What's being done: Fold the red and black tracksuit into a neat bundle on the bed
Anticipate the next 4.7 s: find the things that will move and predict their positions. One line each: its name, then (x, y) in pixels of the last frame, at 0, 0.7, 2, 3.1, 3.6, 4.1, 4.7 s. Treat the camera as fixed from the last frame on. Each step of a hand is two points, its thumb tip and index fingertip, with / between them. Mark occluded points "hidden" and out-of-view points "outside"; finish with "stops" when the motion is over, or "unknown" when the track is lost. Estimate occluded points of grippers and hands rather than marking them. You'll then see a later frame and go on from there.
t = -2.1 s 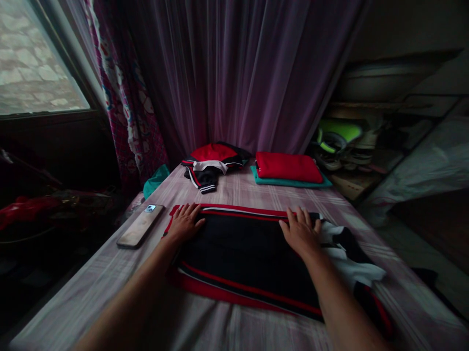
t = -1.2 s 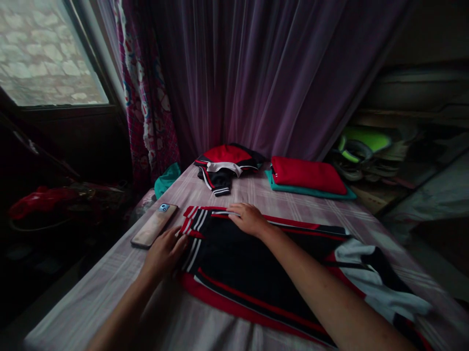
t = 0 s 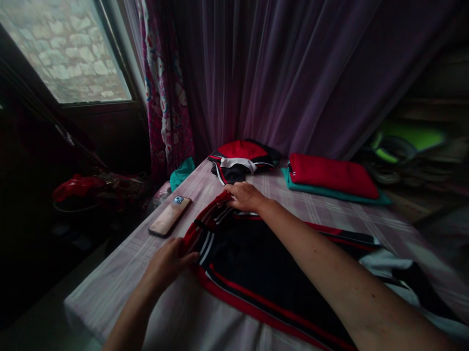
red and black tracksuit jacket: (293, 278) (314, 273) (293, 256) (267, 248) (267, 253) (264, 248) (263, 247)
left hand: (196, 253)/(187, 251) (306, 287)/(310, 272) (248, 224)/(242, 221) (231, 239)/(225, 241) (237, 235)/(229, 236) (237, 230)/(232, 229) (264, 255)/(263, 235)
right hand: (228, 203)/(224, 195) (313, 219)/(302, 218) (306, 191)/(304, 187) (302, 247)/(299, 234) (313, 260)/(317, 272) (306, 251)/(306, 251) (277, 265)/(277, 243)

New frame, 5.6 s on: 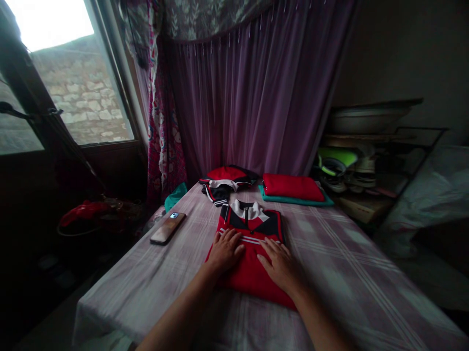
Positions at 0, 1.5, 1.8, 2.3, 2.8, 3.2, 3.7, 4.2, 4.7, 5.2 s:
red and black tracksuit jacket: (251, 252) (252, 248) (251, 249) (250, 250) (251, 250) (250, 249) (251, 247) (251, 244) (252, 241) (251, 240)
left hand: (243, 245)/(243, 235) (234, 238)/(233, 228) (247, 253)/(242, 235) unknown
right hand: (261, 254)/(258, 241) (272, 240)/(267, 232) (260, 257)/(256, 242) (261, 256)/(257, 243) (263, 258)/(258, 245) (281, 296)/(268, 258) (293, 295)/(271, 256) (285, 273)/(279, 253) (289, 271)/(283, 257) (289, 273)/(281, 256)

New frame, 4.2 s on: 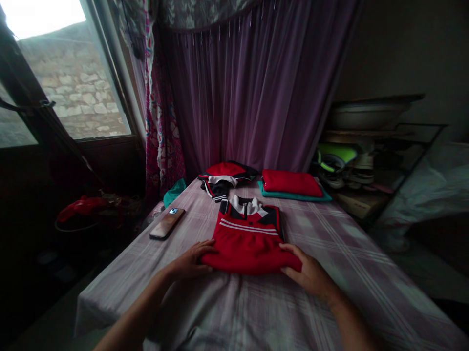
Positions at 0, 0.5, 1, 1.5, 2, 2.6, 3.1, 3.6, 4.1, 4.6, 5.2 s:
left hand: (212, 271)/(218, 252) (213, 250)/(215, 240) (213, 251)/(215, 242) (213, 252)/(215, 243) (209, 247)/(210, 248) stops
right hand: (284, 266)/(277, 247) (287, 265)/(281, 251) (287, 267)/(280, 250) (288, 267)/(279, 251) (287, 260)/(283, 250) (286, 261)/(282, 253) (286, 261)/(283, 254) (286, 262)/(282, 254) stops

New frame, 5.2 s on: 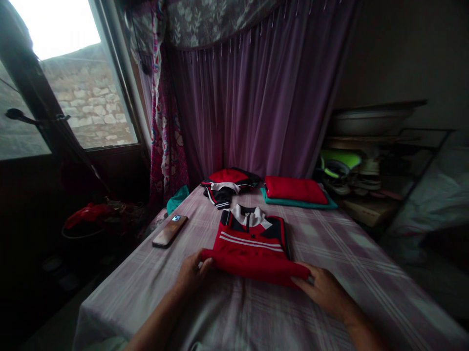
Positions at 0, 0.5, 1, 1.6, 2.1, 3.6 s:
left hand: (213, 258)/(214, 261) (212, 258)/(213, 260) (212, 256)/(213, 258) (212, 256)/(212, 260) (212, 256)/(211, 261) (229, 226)/(223, 215)
right hand: (291, 274)/(285, 268) (291, 274)/(285, 269) (290, 271)/(286, 268) (290, 271)/(286, 268) (289, 272)/(285, 268) (279, 232)/(284, 221)

